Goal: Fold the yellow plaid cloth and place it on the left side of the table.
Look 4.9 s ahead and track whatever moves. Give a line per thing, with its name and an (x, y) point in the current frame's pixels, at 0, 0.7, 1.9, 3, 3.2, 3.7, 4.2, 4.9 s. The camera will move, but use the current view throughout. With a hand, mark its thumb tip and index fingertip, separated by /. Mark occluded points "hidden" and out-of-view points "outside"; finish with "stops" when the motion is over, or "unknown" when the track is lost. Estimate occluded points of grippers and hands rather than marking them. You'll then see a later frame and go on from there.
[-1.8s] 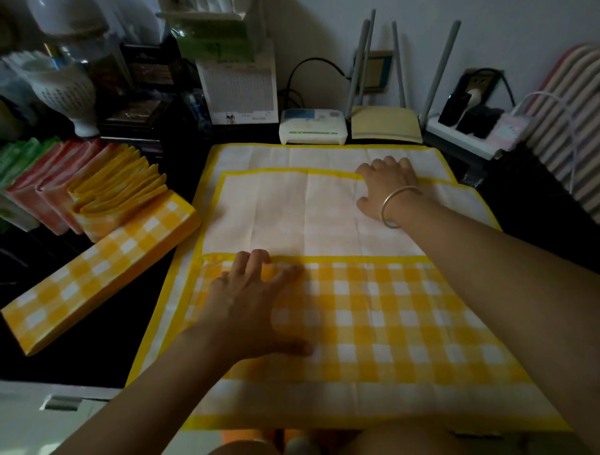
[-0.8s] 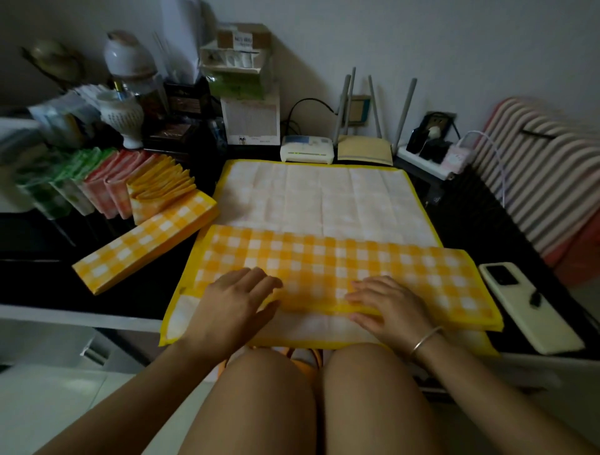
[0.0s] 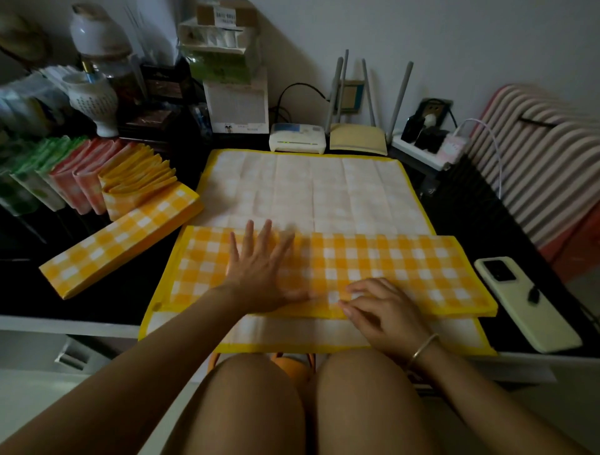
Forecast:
left hand: (316, 293)/(289, 232) (316, 306)/(316, 279) (311, 272)/(302, 274) (305, 256)/(296, 256) (302, 252)/(298, 253) (258, 272)/(261, 241) (288, 275)/(295, 247) (299, 278)/(303, 249)
right hand: (345, 305)/(342, 309) (324, 267)/(326, 232) (362, 282)/(360, 272) (334, 262)/(328, 249) (325, 267)/(318, 241) (325, 268)/(318, 238) (322, 268)/(316, 240) (405, 278)/(394, 247)

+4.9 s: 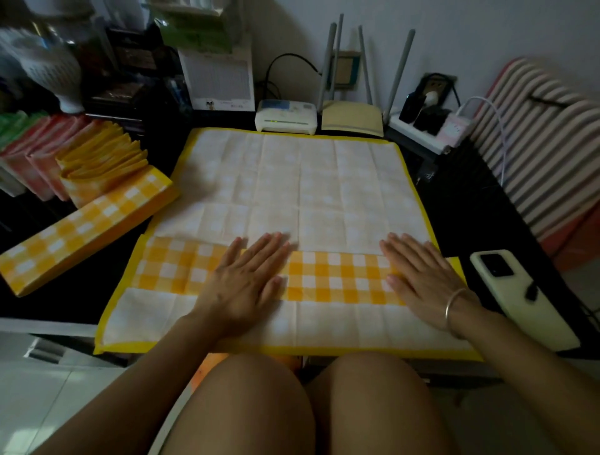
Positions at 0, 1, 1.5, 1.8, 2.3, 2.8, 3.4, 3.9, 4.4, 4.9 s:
yellow plaid cloth: (305, 276) (305, 272) (311, 273) (309, 272) (219, 235) (217, 260) (221, 263) (230, 265) (237, 264) (280, 271)
left hand: (280, 273)/(286, 240) (294, 285)/(297, 241) (305, 292)/(303, 244) (313, 294)/(306, 243) (217, 268)/(207, 268) (129, 225)/(143, 243) (152, 251)/(134, 228) (232, 265)/(230, 233) (230, 262)/(228, 226) (263, 276)/(264, 230)
right hand: (395, 274)/(385, 239) (397, 290)/(388, 294) (388, 274)/(390, 273) (378, 246)/(376, 250) (232, 245)/(238, 223) (214, 287)/(221, 260) (230, 267)/(229, 229) (235, 265)/(235, 228) (307, 234)/(310, 252) (347, 237)/(351, 248)

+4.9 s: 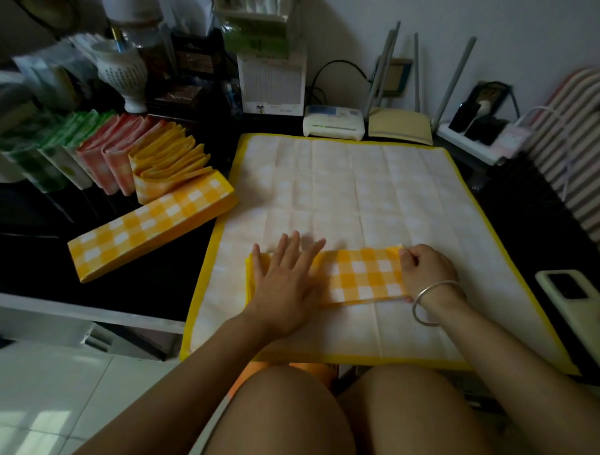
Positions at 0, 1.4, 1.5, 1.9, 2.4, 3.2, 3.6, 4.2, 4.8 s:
yellow plaid cloth: (333, 277) (291, 279) (288, 282) (288, 280) (263, 231) (197, 202) (200, 193) (196, 218) (195, 212)
yellow plaid cloth: (153, 224) (153, 224) (153, 224) (153, 224) (152, 220) (133, 226) (133, 190) (132, 225) (135, 191)
left hand: (324, 281)/(320, 234) (276, 260)/(279, 227) (274, 273)/(276, 240) (273, 276)/(273, 243) (153, 258)/(154, 214) (112, 250)/(92, 225) (163, 201)/(141, 162) (109, 238)/(114, 223) (157, 213)/(111, 154)
right hand: (402, 246)/(404, 258) (302, 272)/(289, 257) (295, 274)/(290, 260) (286, 275)/(296, 238) (258, 232)/(264, 229) (197, 196)/(208, 199) (203, 190)/(212, 197) (183, 217)/(201, 208) (187, 208)/(206, 196)

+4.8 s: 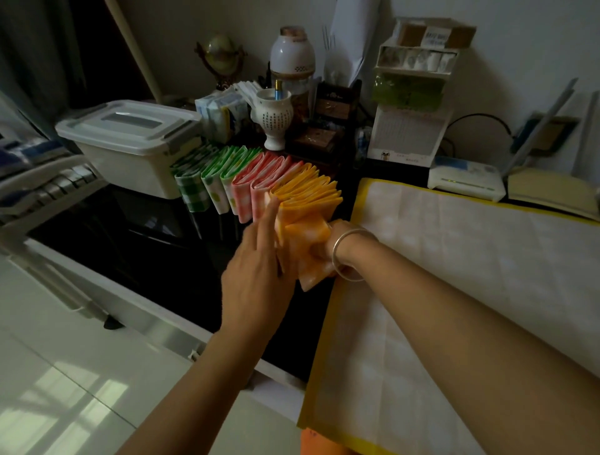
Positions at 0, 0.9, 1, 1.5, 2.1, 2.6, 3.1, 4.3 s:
yellow plaid cloth: (314, 253) (384, 245) (388, 243) (375, 222) (329, 202) (308, 200) (297, 191) (323, 199)
yellow plaid cloth: (286, 235) (325, 245) (328, 243) (318, 216) (313, 198) (295, 199) (285, 192) (304, 194)
bunch of folded yellow plaid cloths: (305, 192) (305, 192) (305, 192) (303, 186) (291, 182) (288, 177) (275, 175) (273, 177)
left hand: (295, 257)/(275, 197) (313, 276)/(338, 234) (309, 273)/(335, 235) (322, 209)/(310, 195) (315, 200)/(312, 191) (273, 225)/(289, 178) (269, 217)/(267, 179) (282, 228)/(309, 198)
right hand: (310, 250)/(325, 238) (401, 230)/(398, 243) (403, 232)/(402, 244) (381, 214)/(405, 200) (318, 198)/(344, 177) (276, 225)/(323, 169) (279, 208)/(317, 164) (327, 203)/(325, 205)

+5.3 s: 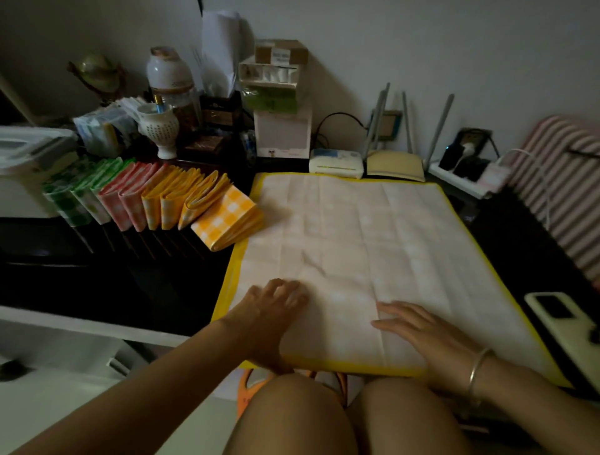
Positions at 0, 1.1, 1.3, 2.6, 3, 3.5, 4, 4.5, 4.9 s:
yellow plaid cloth: (366, 258) (353, 258) (354, 256) (364, 263) (364, 263) (360, 266) (360, 272) (377, 258) (381, 261)
left hand: (294, 370)/(305, 290) (276, 297)/(271, 279) (266, 290)/(258, 287) (320, 285)/(319, 259) (326, 288)/(321, 255) (344, 302)/(351, 250) (346, 300)/(354, 252) (357, 297)/(358, 253) (354, 306)/(352, 274)
right hand: (401, 375)/(365, 319) (456, 370)/(420, 320) (462, 342)/(469, 342) (395, 281)/(397, 254) (421, 292)/(420, 259) (386, 225)/(383, 207) (362, 207)/(362, 186) (394, 171)/(398, 167) (419, 208)/(414, 195)

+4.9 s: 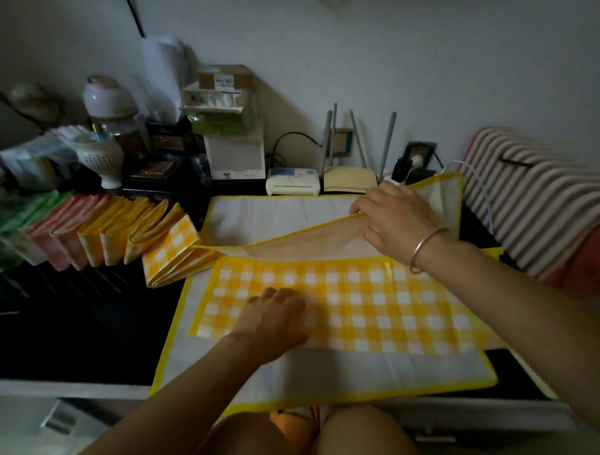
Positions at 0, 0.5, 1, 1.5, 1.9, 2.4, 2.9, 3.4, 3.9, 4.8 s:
yellow plaid cloth: (342, 277) (341, 280) (343, 281) (350, 314) (345, 326) (325, 320) (325, 319) (324, 320) (325, 318) (315, 316)
left hand: (310, 330)/(308, 296) (386, 305)/(423, 278) (389, 299)/(418, 260) (265, 341)/(265, 334) (259, 351)/(251, 350) (282, 340)/(259, 333) (307, 361)/(282, 289) (310, 366)/(302, 295) (294, 353)/(288, 356) (289, 308)/(288, 305)
right hand: (365, 226)/(359, 213) (367, 199)/(355, 191) (380, 202)/(368, 198) (374, 320)/(368, 316) (365, 378)/(363, 363) (358, 356)/(355, 360) (350, 323)/(340, 306) (341, 327)/(339, 288) (338, 326)/(341, 284) (381, 325)/(380, 314)

